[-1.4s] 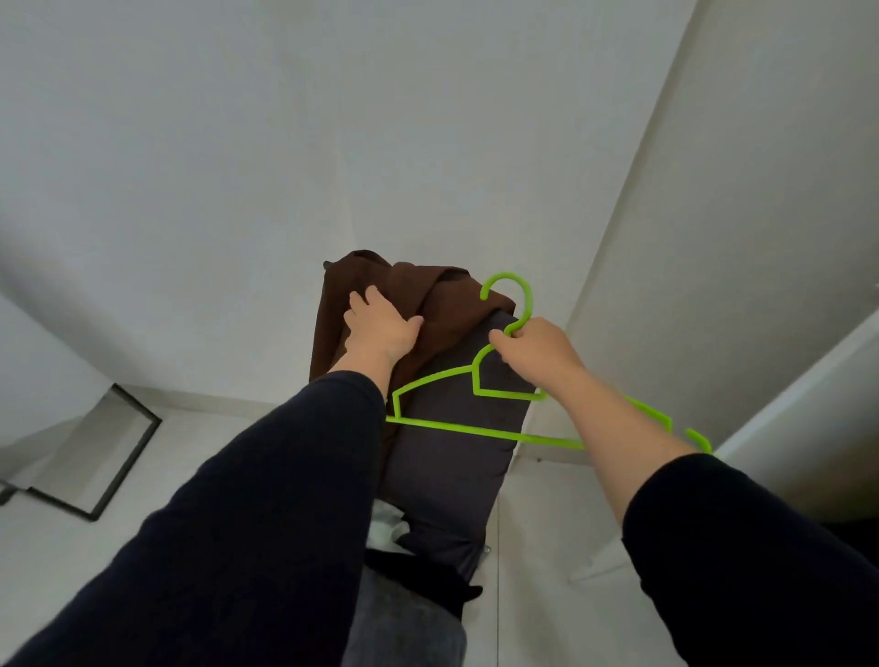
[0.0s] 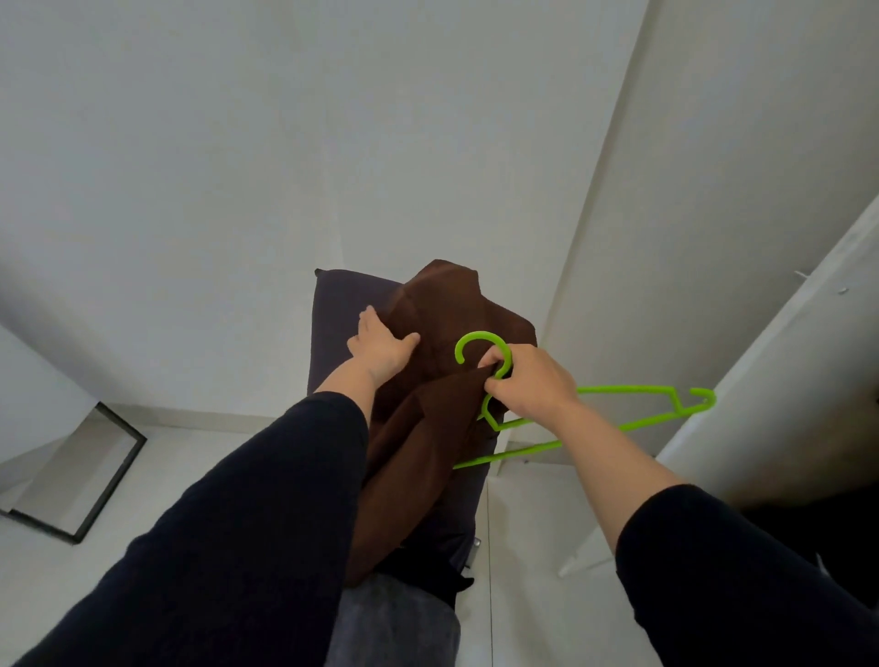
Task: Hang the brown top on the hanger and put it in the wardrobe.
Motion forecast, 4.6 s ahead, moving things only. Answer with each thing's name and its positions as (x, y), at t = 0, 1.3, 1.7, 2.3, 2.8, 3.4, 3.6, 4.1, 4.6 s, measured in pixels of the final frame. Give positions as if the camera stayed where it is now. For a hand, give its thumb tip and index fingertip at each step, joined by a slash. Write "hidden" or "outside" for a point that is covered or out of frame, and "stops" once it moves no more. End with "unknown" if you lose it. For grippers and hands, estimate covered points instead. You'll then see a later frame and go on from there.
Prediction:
brown long-sleeved top: (429, 378) (402, 620) outside outside outside outside outside outside outside
green plastic hanger: (529, 419) (557, 537) outside hidden hidden outside outside outside hidden
left hand: (416, 334)/(371, 311) (525, 473)/(505, 484) (534, 512)/(550, 445) outside outside outside outside outside outside
right hand: (490, 380)/(477, 371) (523, 421)/(527, 447) (760, 551)/(761, 543) unknown

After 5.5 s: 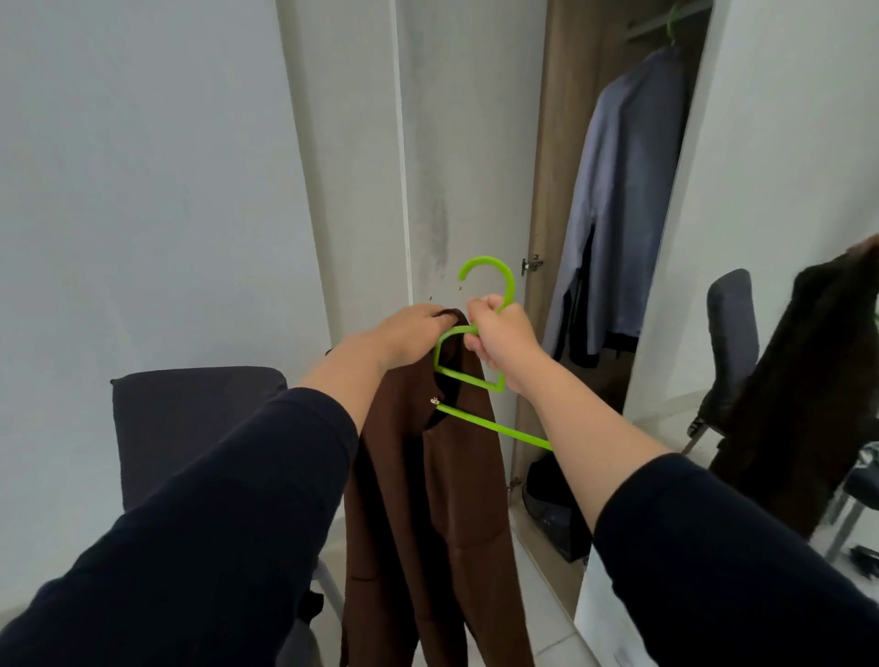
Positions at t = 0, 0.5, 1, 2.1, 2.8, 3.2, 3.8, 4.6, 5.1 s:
brown long-sleeved top: (426, 502) (445, 492) (425, 478) (455, 474) (429, 467) (435, 461) (458, 444) (437, 453) (502, 455)
green plastic hanger: (470, 360) (493, 337) (504, 287) (410, 306) (373, 286) (388, 298) (432, 280) (432, 293) (494, 295)
left hand: (455, 315)/(461, 333) (453, 303)/(446, 329) (501, 267)/(457, 307) (373, 304)/(395, 290) (340, 280)/(347, 261) (351, 289)/(364, 284) (391, 270)/(401, 255) (392, 275)/(405, 258) (452, 286)/(464, 260)
right hand: (475, 310)/(480, 318) (496, 326)/(542, 285) (470, 383)/(492, 370) (549, 327)/(547, 319) (522, 297)/(493, 302) (527, 307)/(527, 296) (585, 301)/(565, 300) (527, 314)/(522, 303) (518, 290)/(522, 304)

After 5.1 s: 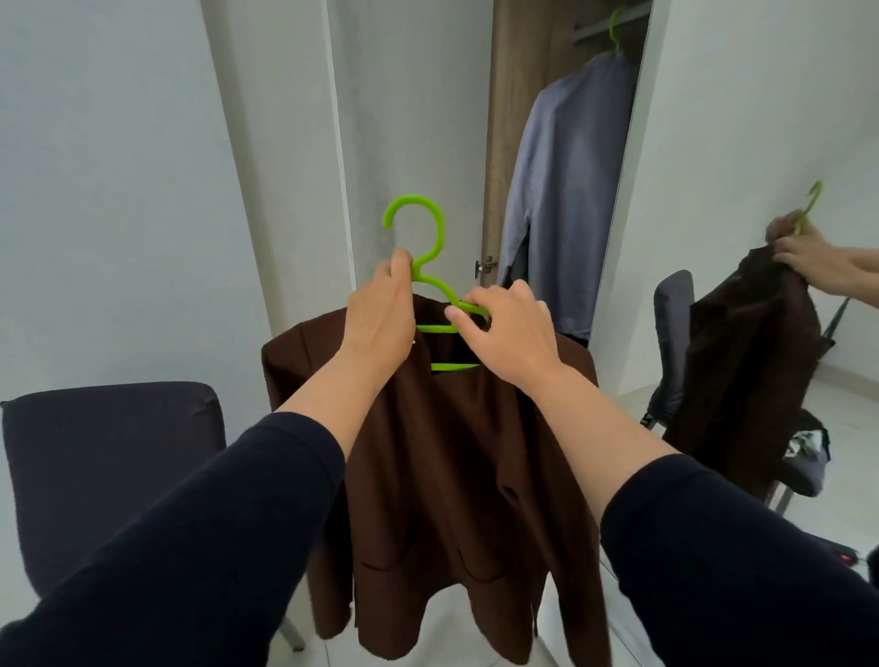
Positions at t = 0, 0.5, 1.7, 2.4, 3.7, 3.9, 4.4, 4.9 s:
brown long-sleeved top: (442, 481) (477, 496) (504, 441) (509, 337) (553, 256) (576, 238) (622, 196) (640, 198)
green plastic hanger: (433, 305) (493, 316) (508, 267) (507, 180) (547, 133) (579, 113) (617, 60) (633, 66)
lavender jacket on a hanger: (570, 193) (570, 193) (570, 193) (570, 193) (570, 193) (494, 162) (519, 162) (552, 185)
left hand: (387, 295)/(400, 267) (401, 301)/(398, 331) (432, 273)/(428, 278) (538, 243)/(535, 242) (547, 161)/(557, 144) (547, 137)/(550, 115) (571, 98)/(576, 88) (580, 105)/(589, 78)
right hand: (457, 300)/(463, 315) (518, 304)/(538, 341) (583, 281)/(584, 290) (581, 189)/(600, 195) (594, 144)/(592, 152) (618, 125)/(629, 128) (658, 58)/(667, 55) (675, 70)/(686, 61)

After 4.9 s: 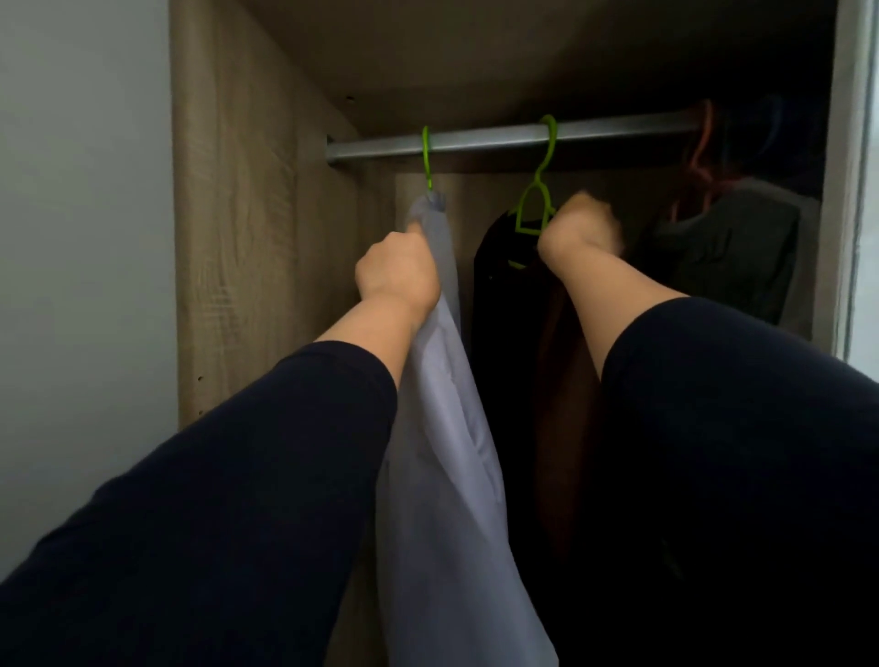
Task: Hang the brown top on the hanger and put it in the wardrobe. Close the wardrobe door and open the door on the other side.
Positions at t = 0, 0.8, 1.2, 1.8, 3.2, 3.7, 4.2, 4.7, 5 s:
brown long-sleeved top: (543, 419) (621, 512) (621, 512) (621, 512) (621, 512) hidden hidden hidden hidden
green plastic hanger: (536, 206) (565, 202) hidden hidden hidden hidden hidden hidden hidden
lavender jacket on a hanger: (439, 440) (419, 449) (419, 449) (419, 449) (419, 449) hidden hidden hidden hidden
white wardrobe door with metal handle: (89, 316) (89, 316) (89, 316) (89, 316) outside outside outside outside outside
left hand: (410, 257)/(412, 214) (431, 478)/(418, 387) outside unknown
right hand: (573, 228)/(571, 219) (503, 476)/(484, 418) outside/(477, 661) unknown

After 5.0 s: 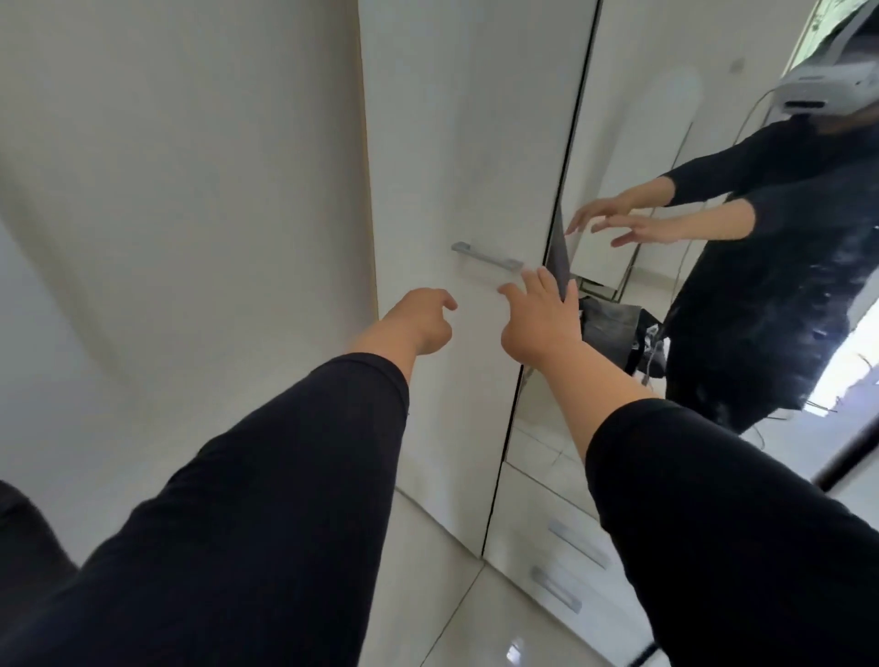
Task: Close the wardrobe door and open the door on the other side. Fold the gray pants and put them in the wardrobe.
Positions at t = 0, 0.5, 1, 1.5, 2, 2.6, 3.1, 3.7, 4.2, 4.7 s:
white wardrobe door with metal handle: (854, 502) (854, 502) outside outside outside hidden hidden hidden hidden hidden
left hand: (435, 322)/(453, 302) (748, 375)/(767, 362) outside outside outside unknown
right hand: (516, 318)/(503, 278) outside outside outside outside unknown

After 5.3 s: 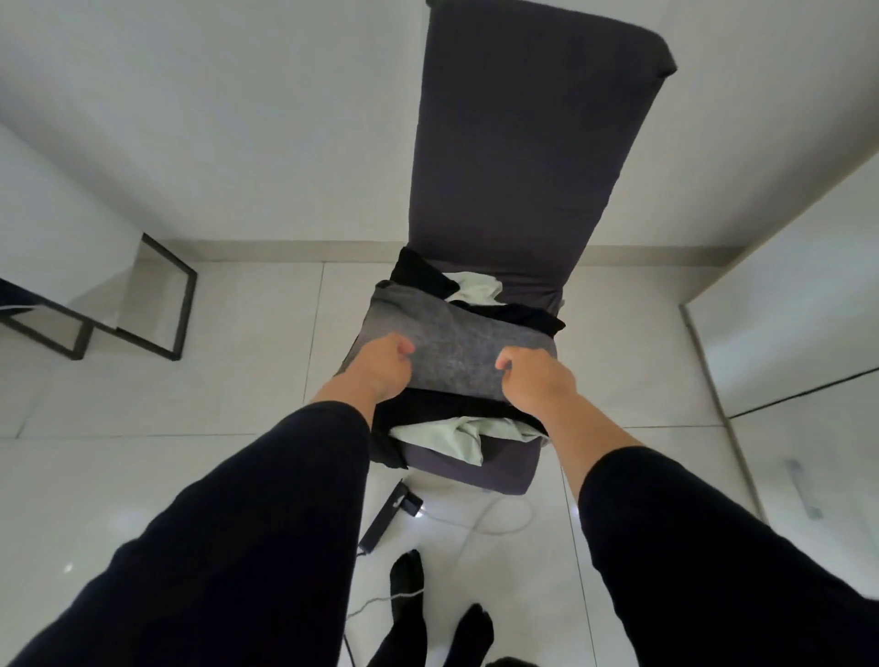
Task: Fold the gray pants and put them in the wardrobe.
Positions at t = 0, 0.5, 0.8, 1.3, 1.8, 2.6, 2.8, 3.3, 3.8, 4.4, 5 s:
gray pants: (453, 351) (453, 351) (460, 359) (446, 365) (471, 361) (486, 345) (439, 344) (419, 337) (402, 340) (411, 343) (411, 346)
left hand: (400, 360)/(408, 350) (473, 359)/(482, 352) (523, 386)/(530, 362) (537, 389)/(539, 362) (539, 388)/(541, 361) (504, 241)/(530, 274) (431, 225)/(475, 254) (314, 268)/(359, 285) (325, 330)/(320, 325) (355, 344)/(331, 360) (359, 343)/(330, 355)
right hand: (517, 370)/(496, 360) (519, 376)/(510, 363) (556, 398)/(554, 390) (538, 430)/(529, 428) (617, 400)/(609, 407) (513, 296)/(528, 282) (444, 296)/(455, 278) (356, 331)/(349, 290) (391, 340)/(373, 325) (440, 345)/(434, 323) (458, 338)/(481, 348)

